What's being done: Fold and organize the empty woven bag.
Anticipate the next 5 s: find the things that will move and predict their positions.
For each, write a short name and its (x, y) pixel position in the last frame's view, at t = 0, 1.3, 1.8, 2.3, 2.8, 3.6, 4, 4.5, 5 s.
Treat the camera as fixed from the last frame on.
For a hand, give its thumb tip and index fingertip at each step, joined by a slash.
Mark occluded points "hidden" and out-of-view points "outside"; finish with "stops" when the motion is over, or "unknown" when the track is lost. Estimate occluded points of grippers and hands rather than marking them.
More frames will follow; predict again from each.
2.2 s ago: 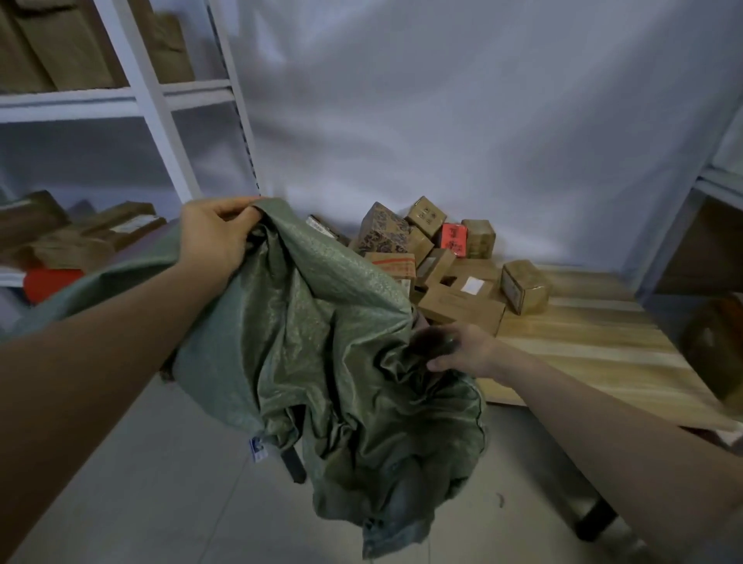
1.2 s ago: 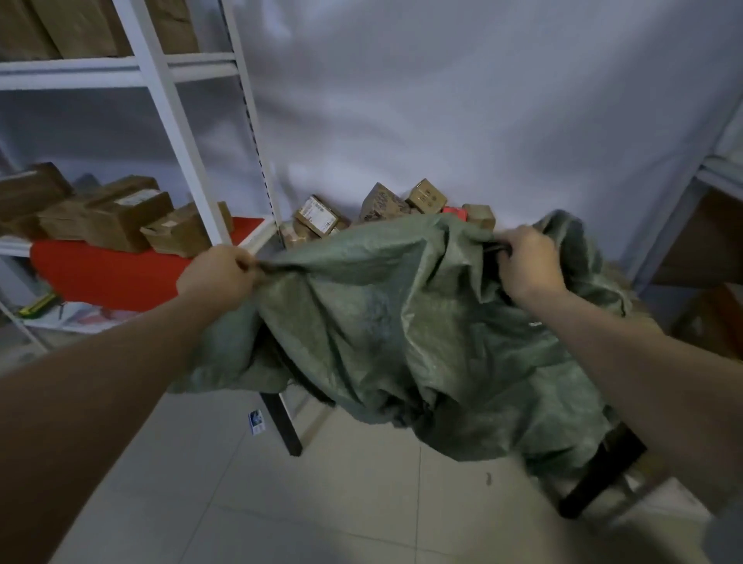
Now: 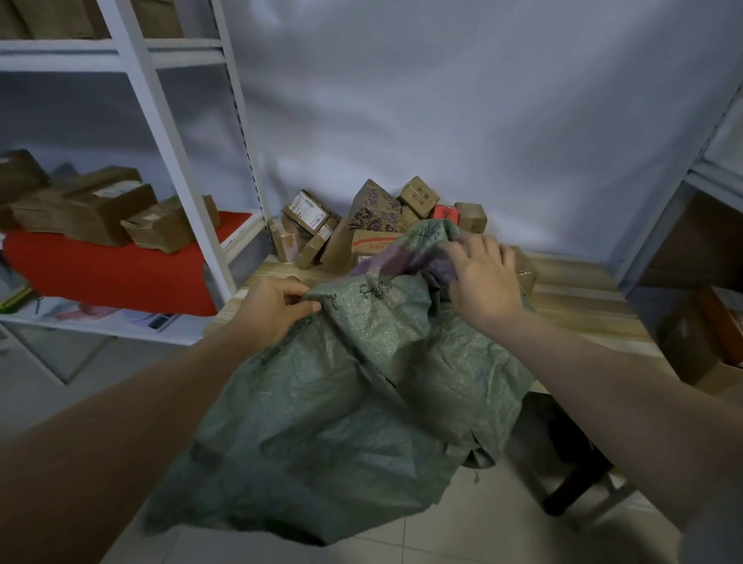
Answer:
green woven bag: (360, 390) (329, 421) (419, 405) (435, 398) (389, 362) (437, 363) (427, 343) (378, 258) (455, 247)
left hand: (318, 306)/(322, 304) (316, 281)/(297, 266) (344, 305)/(337, 300) (351, 252)/(348, 258) (285, 322)/(283, 292) (348, 348)/(351, 341) (302, 279)/(301, 285) (296, 114)/(301, 106) (447, 173)/(440, 134)
right hand: (461, 278)/(446, 240) (378, 269)/(380, 271) (403, 261)/(404, 261) (398, 289)/(405, 239) (411, 206)/(411, 212) (502, 159)/(496, 165) (575, 199)/(568, 204) (561, 182)/(560, 188) (603, 175)/(620, 175)

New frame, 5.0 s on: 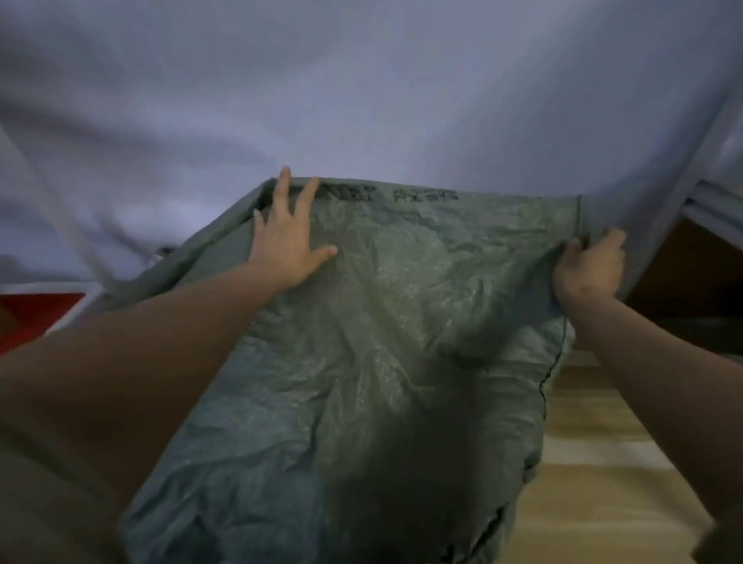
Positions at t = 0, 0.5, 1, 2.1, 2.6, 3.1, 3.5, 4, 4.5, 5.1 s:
green woven bag: (360, 372) (328, 394) (303, 375) (292, 442) (271, 452) (201, 452) (190, 441) (168, 421) (181, 435) (256, 437)
left hand: (335, 246)/(316, 183) (394, 332)/(371, 305) outside/(459, 447) (459, 556)/(424, 483) (125, 447)/(99, 418) (26, 417)/outside (33, 350)/(43, 356) (99, 331)/(75, 301) (65, 426)/(33, 419) outside
right hand: (580, 238)/(605, 234) (514, 403)/(528, 398) (487, 487)/(480, 508) outside/(632, 561) (329, 411)/(348, 383) (148, 329)/(149, 295) (199, 302)/(206, 300) (175, 308)/(201, 261) (192, 383)/(218, 339) outside

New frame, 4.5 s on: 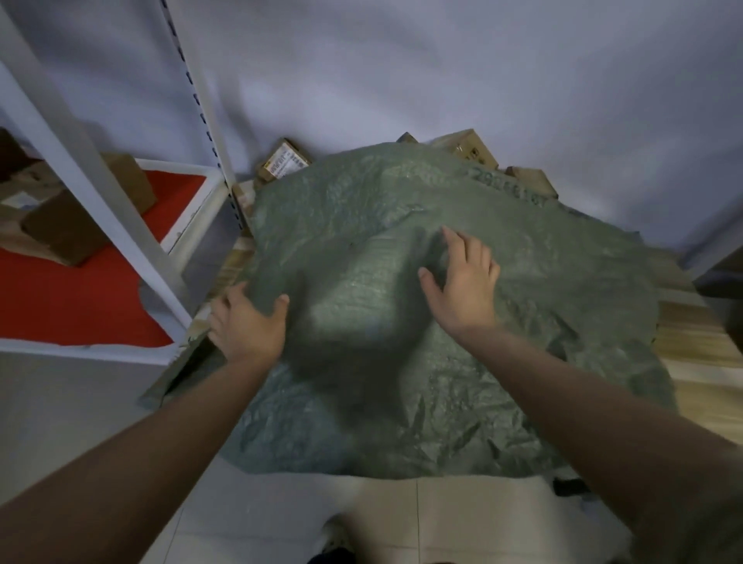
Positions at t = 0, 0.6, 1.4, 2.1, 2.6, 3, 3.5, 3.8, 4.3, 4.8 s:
green woven bag: (406, 314) (459, 324) (489, 336) (541, 287) (468, 224) (464, 231) (458, 226) (503, 223) (514, 225) (546, 217)
left hand: (284, 296)/(244, 287) (359, 425)/(358, 432) (383, 453)/(378, 447) (432, 226)/(408, 238) (428, 125)/(410, 145) (432, 116)/(404, 144) (440, 179)/(403, 144) (487, 206)/(443, 171) (508, 212)/(461, 173) (545, 222)/(496, 190)
right hand: (423, 267)/(447, 228) (553, 461)/(546, 485) (630, 471)/(613, 491) outside (575, 223)/(607, 192) (539, 214)/(547, 191) (532, 209)/(534, 200) (607, 228)/(609, 235) (649, 256)/(641, 265) (731, 154)/outside

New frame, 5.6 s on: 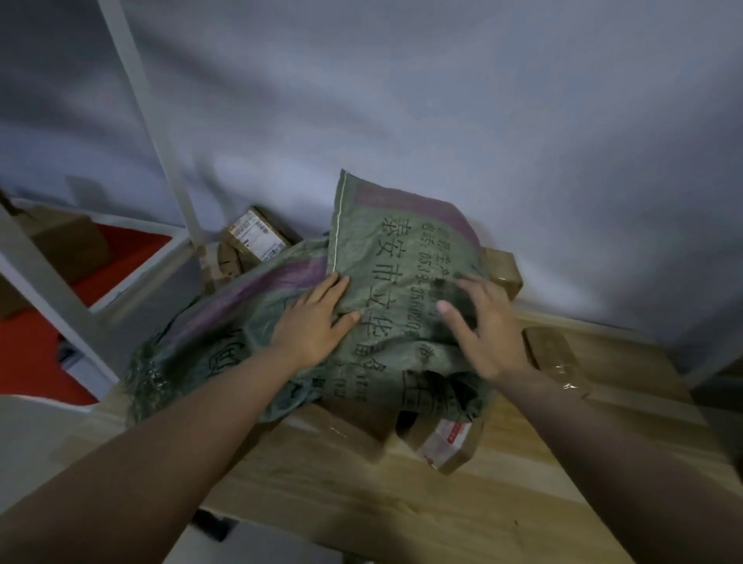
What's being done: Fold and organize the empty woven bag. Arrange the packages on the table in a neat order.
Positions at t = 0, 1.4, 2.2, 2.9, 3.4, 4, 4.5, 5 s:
green woven bag: (354, 308) (490, 302) (341, 308) (361, 275) (355, 258) (371, 180) (496, 162) (687, 282)
left hand: (359, 311)/(348, 276) (503, 311)/(486, 293) (294, 230)/(275, 234) (324, 229)/(314, 242) (332, 157)/(356, 202) (337, 128)/(339, 134) (469, 119)/(490, 133) (637, 229)/(608, 242)
right hand: (435, 302)/(449, 281) (670, 280)/(672, 260) (362, 234)/(352, 213) (399, 187)/(382, 168) (343, 253)/(350, 222) (458, 152)/(492, 167) (543, 212)/(493, 214) (711, 348)/(731, 352)

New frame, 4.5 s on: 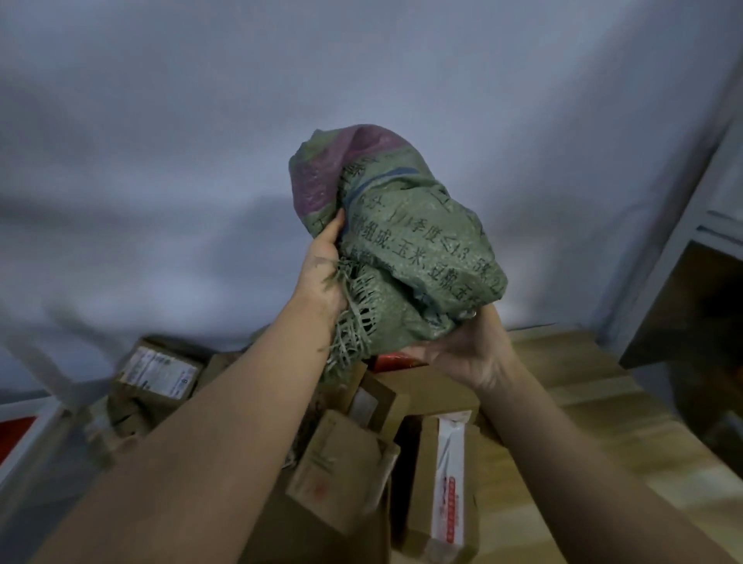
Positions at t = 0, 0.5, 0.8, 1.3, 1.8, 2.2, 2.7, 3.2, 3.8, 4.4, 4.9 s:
green woven bag: (392, 244) (581, 290) (596, 341) (604, 359) (555, 359) stops
blue floral patterned box: (254, 388) (254, 388) (254, 388) (254, 388) (254, 388) (262, 378) (249, 398) (120, 543) stops
small labelled box with orange-red tape: (341, 471) (341, 471) (341, 471) (341, 471) (341, 471) (328, 482) (276, 476) (281, 492) (275, 491) (262, 490) (234, 478)
small red box: (395, 362) (395, 362) (395, 362) (395, 362) (395, 362) (395, 362) (394, 332) (420, 328) stops
cardboard box with black stripe: (433, 326) (433, 326) (433, 326) (433, 326) (433, 326) (433, 326) (435, 320) (487, 323) stops
narrow cardboard box with white and yellow label: hidden hidden hidden hidden hidden (317, 372) (317, 372) (319, 379) (345, 369) (334, 392) (334, 392)
flat cardboard box with white label: hidden hidden hidden hidden hidden hidden (366, 411) (366, 411) (366, 411) (410, 401) (410, 408)
plain taped cardboard box: (212, 421) (212, 421) (212, 421) (212, 421) (212, 421) (212, 421) (169, 400) (187, 419) stops
left hand: (353, 210)/(377, 217) (531, 257)/(512, 272) (582, 350)/(552, 309) (548, 363)/(543, 345) (422, 408)/(397, 348) (363, 428)/(336, 393) (247, 443)/(240, 414) (287, 404)/(281, 410) (333, 464)/(325, 407) (267, 393)/(262, 371) (283, 475)/(281, 437)
right hand: (452, 275)/(407, 286) (628, 338)/(640, 331) (623, 369)/(643, 390) (574, 390)/(574, 374) (392, 395)/(376, 335) (331, 415)/(315, 385) (360, 391)/(349, 350) (318, 408)/(315, 367) (316, 466)/(305, 410) (436, 398)/(423, 354) (382, 416)/(376, 373)

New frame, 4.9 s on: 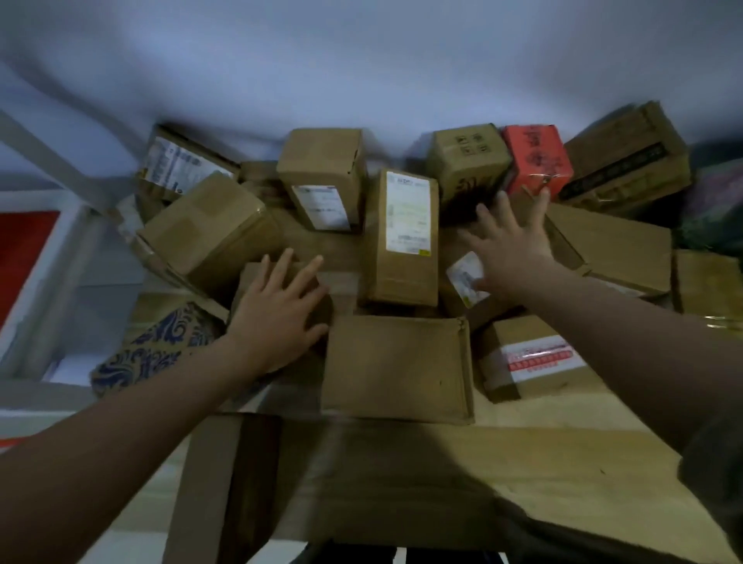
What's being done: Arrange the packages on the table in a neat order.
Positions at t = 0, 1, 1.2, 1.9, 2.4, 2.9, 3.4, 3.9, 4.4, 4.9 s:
blue floral patterned box: (157, 352) (157, 352) (157, 352) (157, 352) (157, 352) (189, 366) (129, 386) (135, 444) (78, 463) (97, 449)
flat brown mailer box with label and red mark: (223, 488) (223, 488) (223, 488) (246, 480) (304, 545) (281, 464) (251, 447) outside (200, 492) (217, 455)
small labelled box with orange-red tape: (279, 308) (352, 308) stops
wide plain cardboard box: (398, 367) (441, 339) (484, 327) stops
flat cardboard box with white label: (499, 273) (529, 244) stops
left hand: (332, 323)/(330, 280) (272, 417)/(273, 349) (274, 406)/(271, 344) (242, 497)/(187, 471) outside (177, 432)/(66, 354) (100, 467)/outside outside/(47, 497) (34, 508)/(58, 475) (66, 488)/(68, 462)
right hand: (455, 274)/(455, 218) (375, 388)/(350, 330) (416, 368)/(397, 317) (416, 468)/(421, 400) (359, 542)/(353, 519) (310, 482)/(334, 426) (257, 449)/(295, 412) (114, 464)/(164, 438) (154, 464)/(227, 415) (280, 483)/(295, 429)

